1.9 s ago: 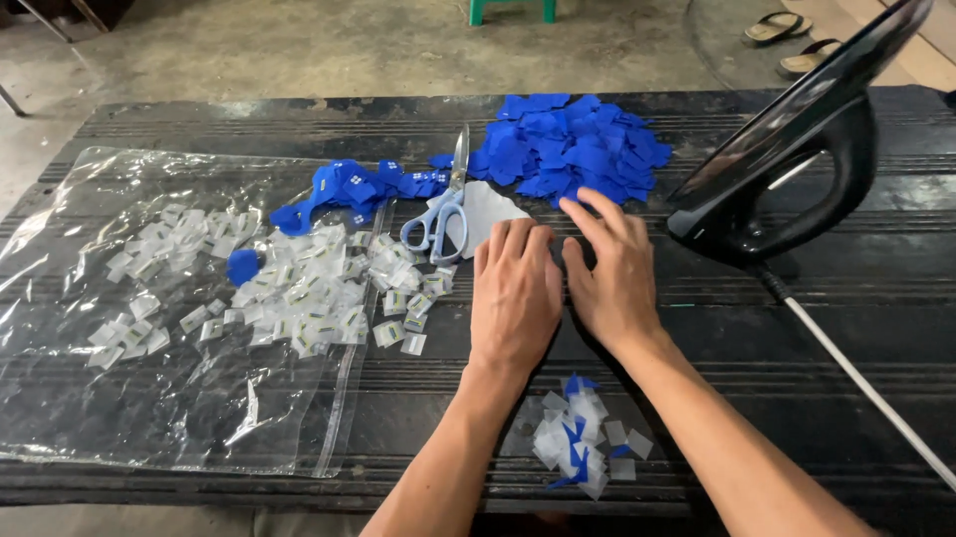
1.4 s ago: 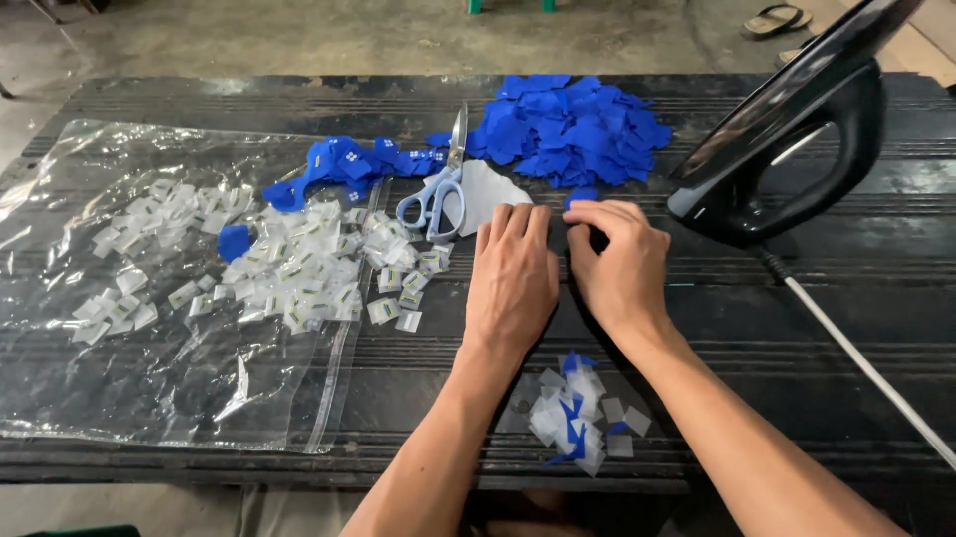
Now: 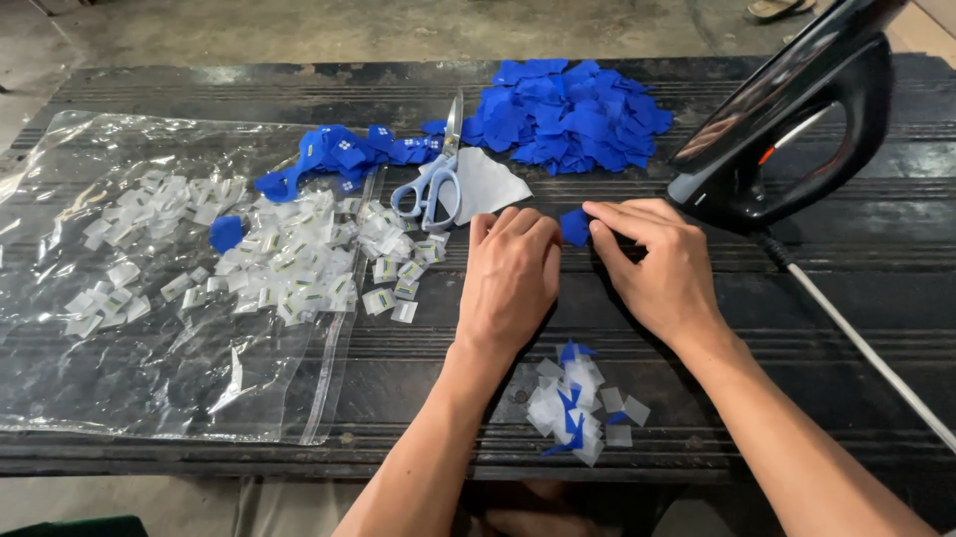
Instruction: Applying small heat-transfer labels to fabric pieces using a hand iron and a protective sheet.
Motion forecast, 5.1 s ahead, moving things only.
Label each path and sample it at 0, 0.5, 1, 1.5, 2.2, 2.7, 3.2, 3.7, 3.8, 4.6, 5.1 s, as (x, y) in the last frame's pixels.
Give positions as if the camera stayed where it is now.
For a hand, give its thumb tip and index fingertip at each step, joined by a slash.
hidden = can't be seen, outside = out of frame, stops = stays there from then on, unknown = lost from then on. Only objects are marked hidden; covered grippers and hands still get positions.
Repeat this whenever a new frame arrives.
left hand: (552, 241)/(557, 250) (410, 256)/(376, 234) (404, 225)/(402, 218) (419, 263)/(391, 248) (582, 205)/(581, 199) (590, 219)/(594, 205) (587, 238)/(601, 211) (578, 223)/(588, 211) (581, 220)/(589, 210) (567, 214)/(571, 209) (568, 223)/(563, 221)

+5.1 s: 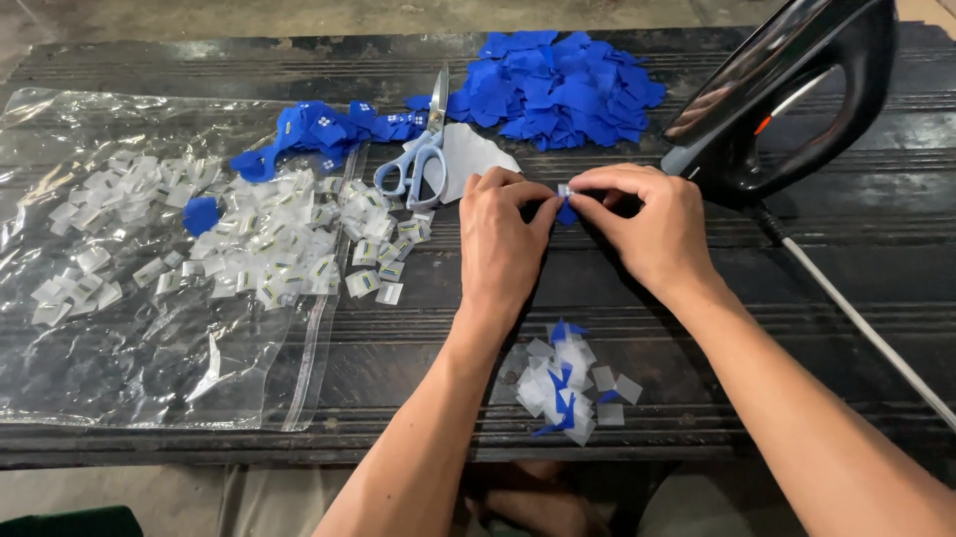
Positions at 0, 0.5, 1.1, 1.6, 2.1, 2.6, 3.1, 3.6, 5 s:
left hand: (558, 198)/(552, 196) (565, 209)/(556, 202) (565, 209)/(561, 203) (565, 209)/(560, 204) (566, 209)/(559, 203) (565, 208)/(561, 202) (567, 208)/(560, 204) (567, 210)/(561, 205) (513, 189)/(504, 192)
right hand: (574, 196)/(572, 183) (573, 196)/(571, 179) (576, 200)/(578, 182) (577, 197)/(574, 186) (570, 197)/(568, 182) (571, 196)/(570, 183) (578, 194)/(570, 176) (575, 195)/(569, 181) (603, 176)/(597, 171)

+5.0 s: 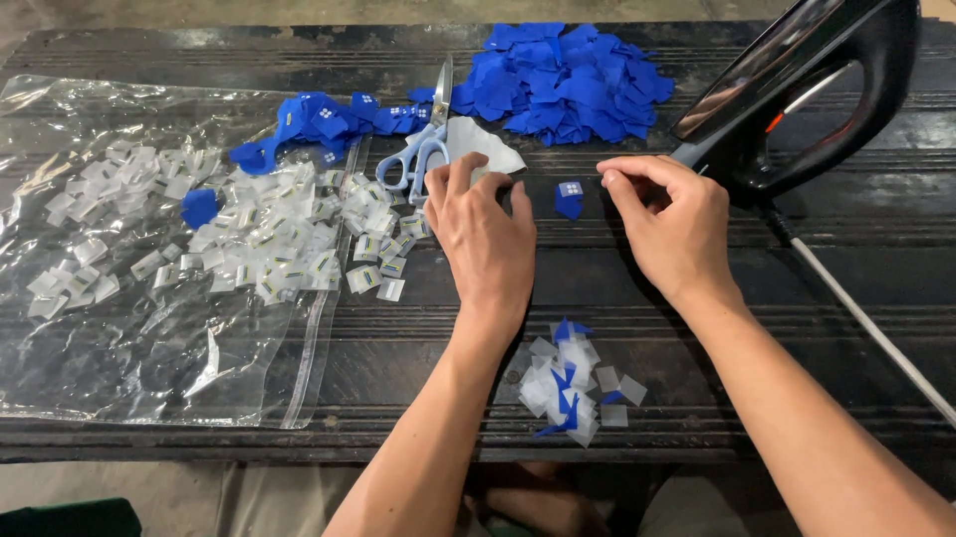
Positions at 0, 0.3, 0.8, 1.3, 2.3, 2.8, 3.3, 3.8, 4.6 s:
white protective sheet: (480, 149) (473, 147) (567, 163) (581, 186) (570, 193) (570, 193) (580, 190) stops
black hand iron: (801, 91) (801, 91) (801, 91) (801, 91) (801, 91) (801, 91) (801, 91) (805, 73) (747, 140)
left hand: (518, 185)/(508, 188) (519, 182)/(500, 174) (603, 191)/(609, 179) (571, 169)/(568, 216) (581, 213)/(546, 182) (574, 227)/(546, 183) (581, 223)/(549, 179) stops
right hand: (610, 173)/(604, 167) (609, 174)/(602, 169) (653, 137)/(606, 140) (631, 163)/(617, 183) (608, 194)/(612, 194) (606, 189)/(614, 195) (845, 144)/(822, 177) (836, 83)/(856, 102) (689, 90)/(759, 95)

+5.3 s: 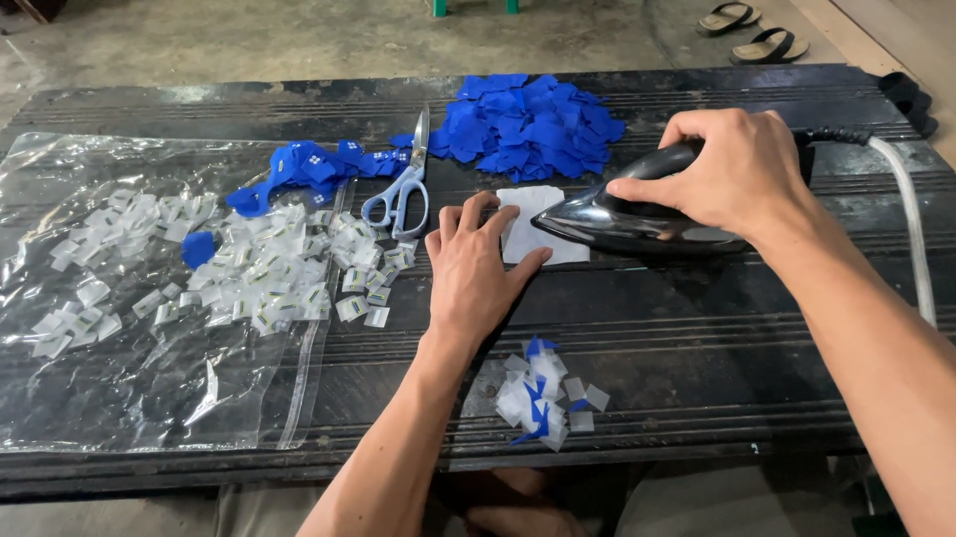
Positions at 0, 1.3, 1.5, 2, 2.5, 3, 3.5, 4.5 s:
black hand iron: (665, 201) (668, 208) (683, 192) (702, 117) (725, 141) (725, 135) stops
left hand: (548, 253)/(516, 212) (547, 252)/(518, 214) (546, 254)/(517, 215) (546, 252)/(516, 215) (546, 254)/(516, 216) (546, 254)/(516, 216) (546, 256)/(514, 218) (548, 259)/(542, 247)
right hand: (611, 184)/(673, 174) (618, 188)/(678, 175) (639, 164)/(690, 155) (755, 51)/(764, 115) (817, 108)/(774, 166) (810, 114)/(772, 152) (624, 195)/(648, 187) (598, 222)/(588, 215)

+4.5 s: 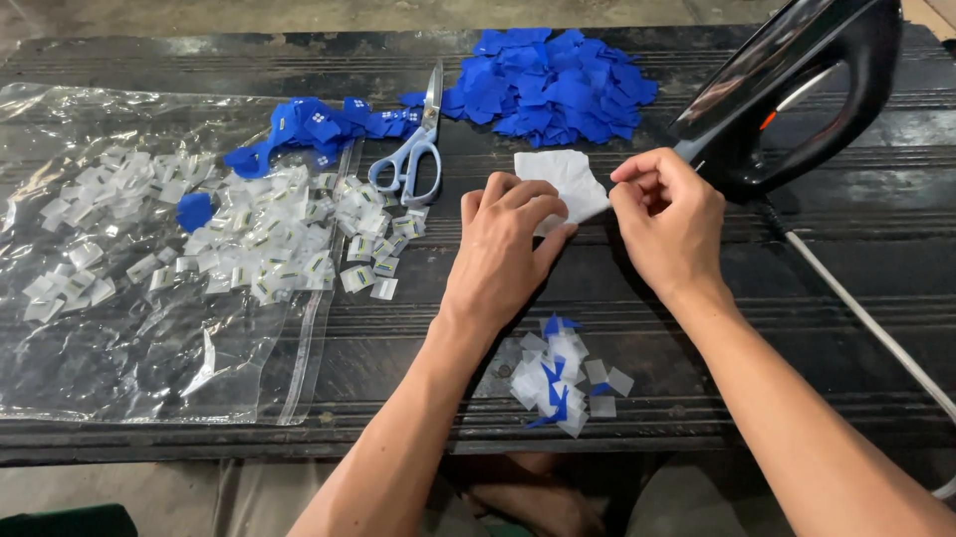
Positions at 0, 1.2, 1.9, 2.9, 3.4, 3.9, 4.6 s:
white protective sheet: (562, 185) (493, 165) (468, 156) stops
left hand: (571, 231)/(564, 219) (534, 190)/(504, 184) (530, 191)/(479, 165) (560, 224)/(546, 194) (568, 202)/(560, 190) (562, 196)/(559, 184) (562, 199)/(557, 170)
right hand: (627, 192)/(617, 183) (584, 212)/(564, 203) (581, 213)/(563, 202) (568, 208)/(567, 185) (569, 207)/(568, 184) (570, 198)/(582, 190) (571, 199)/(574, 190)

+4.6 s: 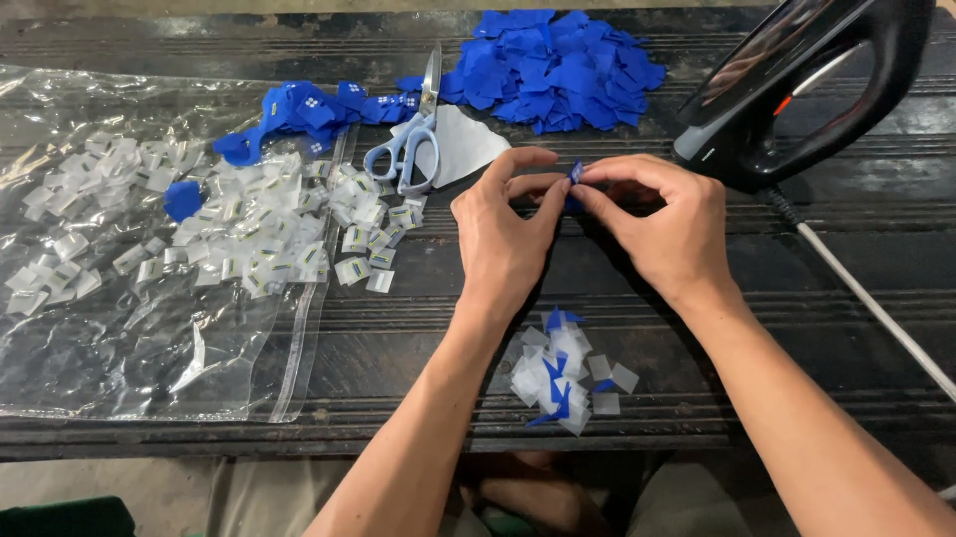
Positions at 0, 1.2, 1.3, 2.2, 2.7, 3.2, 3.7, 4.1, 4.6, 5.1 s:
small blue fabric piece: (575, 186) (555, 179) (557, 178) (557, 180) (559, 178) (531, 157) (421, 117) (349, 91) stops
small clear heat-transfer label: (575, 173) (564, 237) (569, 279) hidden hidden hidden hidden hidden hidden hidden
left hand: (565, 187)/(560, 157) (535, 172)/(530, 157) (537, 172)/(529, 155) (537, 173)/(531, 157) (541, 174)/(539, 159) (524, 153)/(520, 143) (366, 97)/(366, 87) (425, 102)/(430, 85) (554, 190)/(548, 170) (543, 186)/(549, 182)
right hand: (574, 187)/(578, 178) (573, 236)/(568, 229) (573, 276)/(575, 273) (566, 268)/(585, 285) (554, 199)/(569, 161) (568, 188)/(580, 192) (566, 195)/(574, 198) (566, 197)/(575, 201) (563, 189)/(572, 139) (556, 182)/(584, 137)

